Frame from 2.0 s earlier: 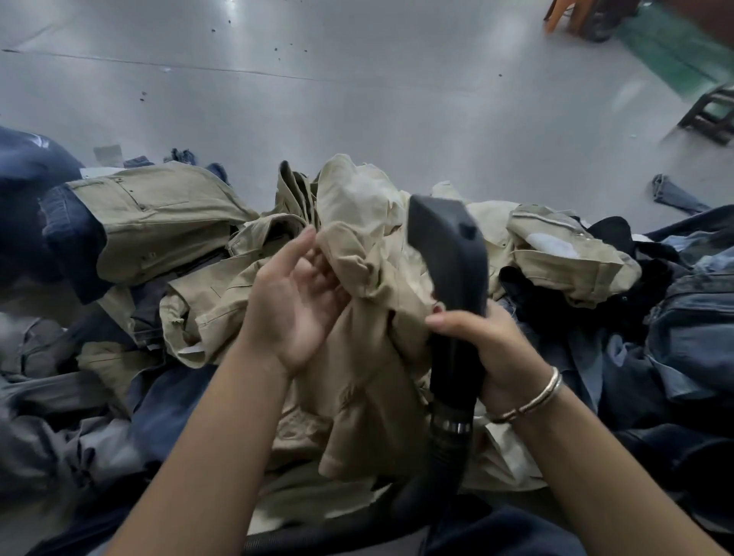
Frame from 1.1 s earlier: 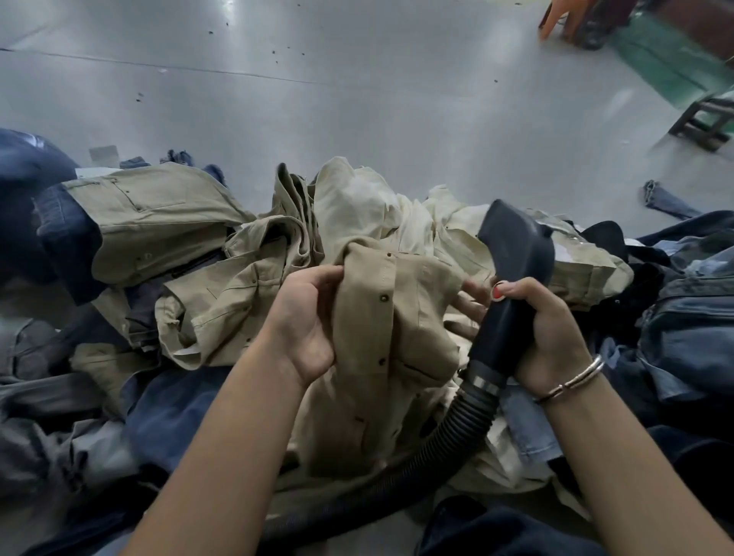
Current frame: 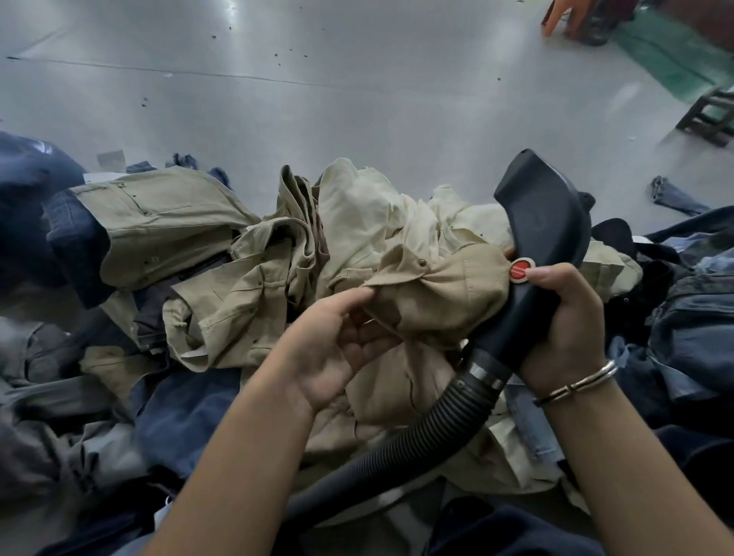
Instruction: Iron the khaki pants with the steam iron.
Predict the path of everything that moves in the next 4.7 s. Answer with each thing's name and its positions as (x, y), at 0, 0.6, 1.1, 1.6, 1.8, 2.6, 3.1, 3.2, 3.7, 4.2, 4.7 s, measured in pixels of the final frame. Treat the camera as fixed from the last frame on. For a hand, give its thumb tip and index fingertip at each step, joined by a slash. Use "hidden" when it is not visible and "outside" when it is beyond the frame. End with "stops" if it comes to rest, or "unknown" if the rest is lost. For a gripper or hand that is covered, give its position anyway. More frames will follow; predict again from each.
black handheld steam iron with hose: (539, 258) (500, 283) (467, 340) (473, 331) (486, 333) (491, 339) (511, 309) (552, 296) (522, 334) (504, 343) (472, 327)
khaki pants with white pocket lining: (419, 327) (389, 322) (372, 346) (373, 349) (370, 346) (385, 356) (390, 350) (382, 347) (387, 346) (377, 352) (388, 363)
left hand: (378, 297)/(398, 300) (330, 239)/(367, 237) (321, 242)/(362, 232) (324, 236)/(358, 222) (317, 237)/(349, 220) (342, 247)/(375, 233) (349, 261)/(379, 251) (336, 252)/(365, 248) (375, 313)/(400, 296) (382, 316)/(412, 309) (417, 338)/(410, 307)
right hand: (522, 282)/(522, 273) (472, 296)/(474, 294) (457, 403)/(439, 370) (451, 369)/(447, 373) (476, 377)/(453, 368) (492, 397)/(461, 367) (492, 317)/(488, 323) (539, 296)/(520, 297) (519, 394)/(475, 369) (508, 401)/(479, 404) (406, 354)/(426, 354)

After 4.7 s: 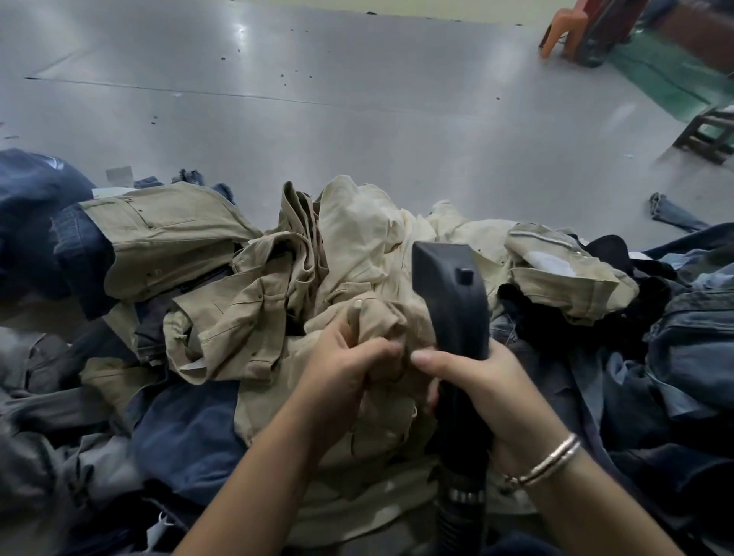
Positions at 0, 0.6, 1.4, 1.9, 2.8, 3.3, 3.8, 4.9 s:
black handheld steam iron with hose: (461, 344) (489, 315) (463, 356) (457, 353) (444, 365) (465, 335) (460, 335) (443, 318)
khaki pants with white pocket lining: (378, 378) (392, 388) (352, 367) (369, 375) (370, 388) (376, 368) (330, 364) (344, 388)
left hand: (408, 354)/(401, 323) (408, 333)/(407, 340) (278, 275)/(307, 286) (330, 283)/(355, 304) (345, 291)/(372, 303) (360, 280)/(375, 296) (290, 312)/(251, 294) (275, 341)/(294, 351)
right hand: (396, 370)/(417, 370) (437, 346)/(451, 341) (441, 388)/(433, 410) (429, 365)/(418, 396) (409, 377)/(409, 401) (427, 337)/(443, 360) (424, 320)/(438, 347) (418, 340)/(420, 339)

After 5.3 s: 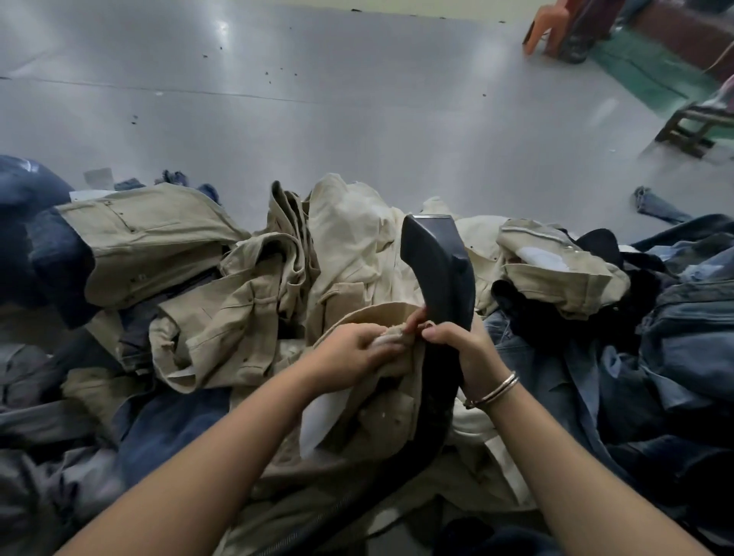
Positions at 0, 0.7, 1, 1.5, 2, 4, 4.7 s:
black handheld steam iron with hose: (447, 304) (488, 332) (458, 337) (460, 333) (476, 298) (471, 345) (467, 356)
khaki pants with white pocket lining: (367, 390) (366, 383) (368, 380) (383, 379) (382, 351) (353, 361) (357, 385)
left hand: (402, 347)/(399, 353) (258, 357)/(275, 349) (355, 375)/(359, 366) (387, 326)/(400, 349) (353, 266)/(379, 261) (304, 290)/(351, 296) (302, 260)/(393, 294)
right hand: (422, 335)/(406, 327) (467, 349)/(472, 353) (436, 361)/(439, 362) (437, 355)/(438, 360) (451, 333)/(441, 327) (439, 356)/(444, 375) (440, 375)/(433, 383)

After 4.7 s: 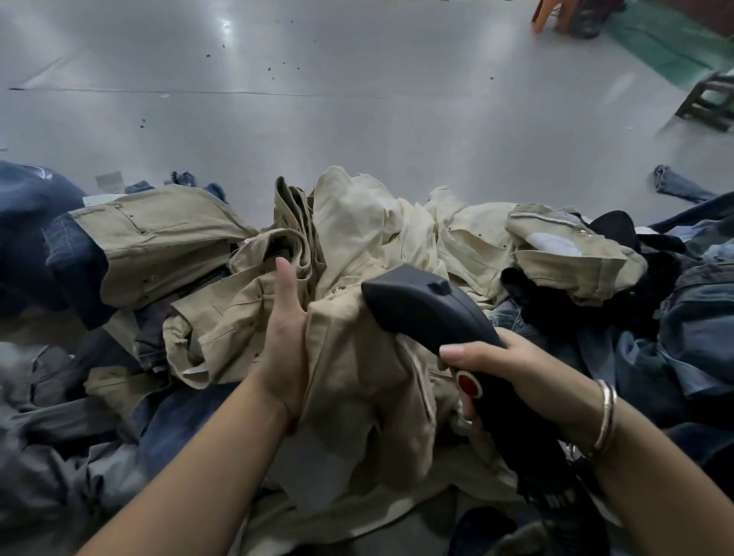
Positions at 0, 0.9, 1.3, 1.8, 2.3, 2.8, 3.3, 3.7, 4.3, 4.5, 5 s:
black handheld steam iron with hose: (470, 346) (484, 338) (464, 367) (457, 364) (458, 359) (448, 358) (448, 355) (460, 345) (470, 306) (495, 295) (496, 311)
khaki pants with white pocket lining: (361, 378) (380, 371) (371, 369) (370, 370) (374, 367) (375, 367) (372, 362) (370, 362) (391, 356) (393, 351) (365, 369)
left hand: (302, 255)/(396, 286) (358, 352)/(354, 308) (354, 345)/(343, 313) (354, 340)/(341, 304) (358, 341)/(347, 311) (357, 333)/(343, 302) (352, 335)/(338, 311) (344, 327)/(330, 300) (432, 378)/(439, 336) (326, 255)/(397, 285) (367, 314)/(388, 298)
right hand: (441, 367)/(437, 375) (453, 351)/(458, 379) (432, 374)/(438, 414) (425, 374)/(430, 410) (427, 376)/(428, 405) (418, 368)/(422, 397) (410, 360)/(421, 391) (428, 352)/(440, 387) (446, 316)/(451, 331) (472, 320)/(473, 329) (469, 325)/(447, 332)

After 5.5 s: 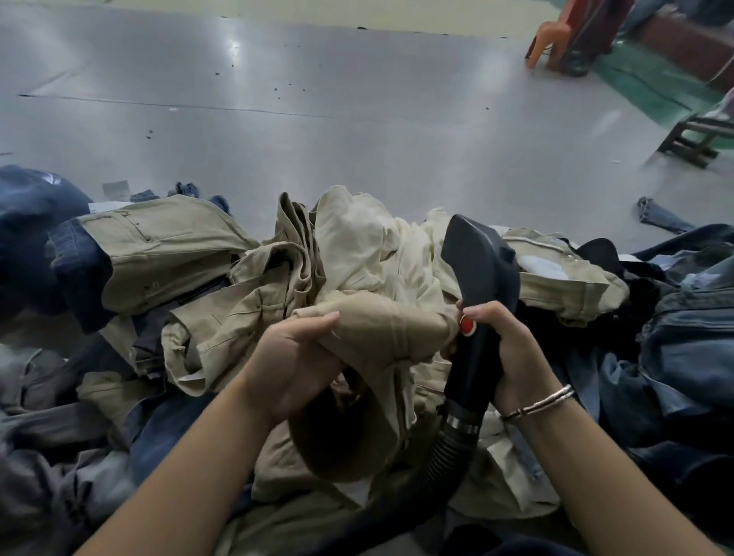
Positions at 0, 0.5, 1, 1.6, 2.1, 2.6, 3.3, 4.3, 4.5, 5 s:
black handheld steam iron with hose: (484, 307) (492, 336) (432, 373) (478, 335) (450, 329) outside (375, 328) (438, 358) (448, 344) (440, 353)
khaki pants with white pocket lining: (367, 361) (360, 355) (355, 370) (349, 376) (384, 382) (613, 243) (581, 289) stops
khaki pants with back pockets: (226, 327) (226, 327) (226, 327) (226, 327) (226, 327) (226, 327) (222, 317) (348, 378) (358, 380) (358, 389)
left hand: (340, 309)/(375, 303) (336, 297)/(379, 293) (317, 299)/(366, 287) (322, 324)/(315, 326) (384, 348)/(379, 347) (636, 219)/(651, 197) (251, 341)/(239, 324) (358, 378)/(361, 391) (323, 325)/(323, 338) (348, 369)/(339, 352)
right hand: (455, 319)/(456, 323) (471, 367)/(456, 377) (397, 390)/(417, 415) (444, 340)/(458, 360) (417, 335)/(426, 334) (715, 139)/(718, 156) (347, 330)/(359, 333) (408, 353)/(416, 361) (421, 343)/(427, 348) (417, 355)/(422, 363)

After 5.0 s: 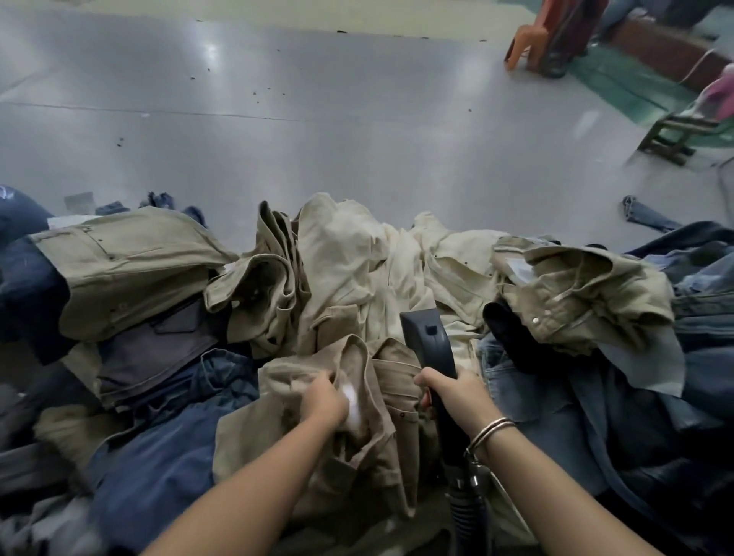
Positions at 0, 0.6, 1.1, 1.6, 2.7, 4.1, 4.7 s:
black handheld steam iron with hose: (439, 376) (447, 360) (428, 383) (421, 380) (408, 384) (492, 356) (457, 354)
khaki pants with back pockets: (350, 418) (323, 435) (322, 416) (316, 421) (314, 423) (390, 377) (364, 384)
left hand: (339, 392)/(328, 373) (199, 384)/(200, 372) (374, 429)/(376, 384) (371, 396)/(363, 385) (367, 437)/(374, 400) (383, 370)/(409, 375) (352, 347)/(379, 345)
right hand: (415, 378)/(421, 388) (419, 364)/(428, 371) (402, 390)/(409, 393) (384, 390)/(401, 377) (386, 405)/(391, 395) (459, 375)/(457, 358) (431, 373)/(427, 364)

